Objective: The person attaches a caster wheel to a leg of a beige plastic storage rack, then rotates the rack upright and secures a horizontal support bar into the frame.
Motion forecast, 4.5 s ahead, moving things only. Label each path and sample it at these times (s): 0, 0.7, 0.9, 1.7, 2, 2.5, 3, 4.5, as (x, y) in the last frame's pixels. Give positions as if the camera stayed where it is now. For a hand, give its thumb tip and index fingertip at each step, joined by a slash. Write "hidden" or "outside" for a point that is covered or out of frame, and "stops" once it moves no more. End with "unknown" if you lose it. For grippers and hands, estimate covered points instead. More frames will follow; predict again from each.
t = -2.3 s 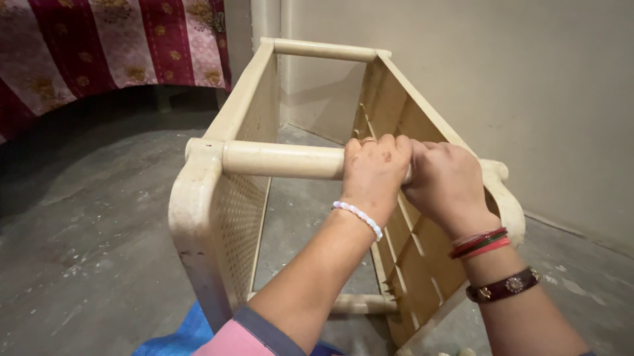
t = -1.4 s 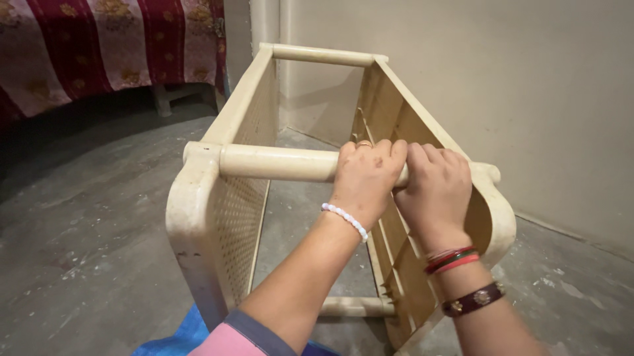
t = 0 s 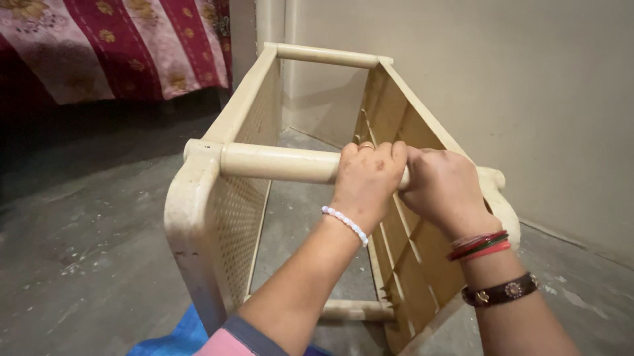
beige plastic storage rack: (332, 193) (343, 193) (342, 192) (352, 194) (351, 193) (350, 191) stops
beige plastic support bar: (339, 167) (356, 168) (348, 169) (384, 172) (380, 173) (378, 171) (382, 172) (384, 169)
left hand: (384, 171)/(395, 161) (309, 180)/(302, 149) (272, 126)/(273, 135) (269, 113)/(277, 124) (264, 125)/(274, 119) (249, 141)/(272, 123) (255, 138)/(274, 128) (247, 146)/(267, 128)
right hand: (406, 175)/(404, 166) (406, 181)/(398, 160) (398, 194)/(393, 156) (292, 192)/(288, 161) (291, 180)/(287, 159) (294, 172)/(291, 162) (300, 174)/(293, 165) (282, 178)/(280, 165)

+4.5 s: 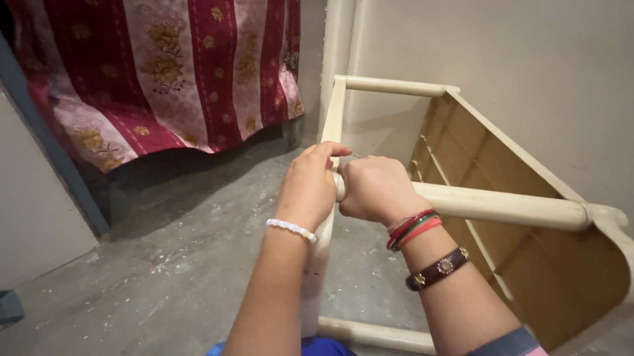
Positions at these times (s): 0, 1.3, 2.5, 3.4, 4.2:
beige plastic support bar: (459, 201) (453, 201) (434, 195) (428, 192) (427, 192)
left hand: (325, 170)/(344, 153) (346, 180)/(355, 158) (373, 200)/(379, 189) (373, 187)/(379, 181) (375, 188)/(381, 181)
right hand: (352, 201)/(351, 188) (369, 217)/(356, 175) (503, 226)/(502, 193) stops

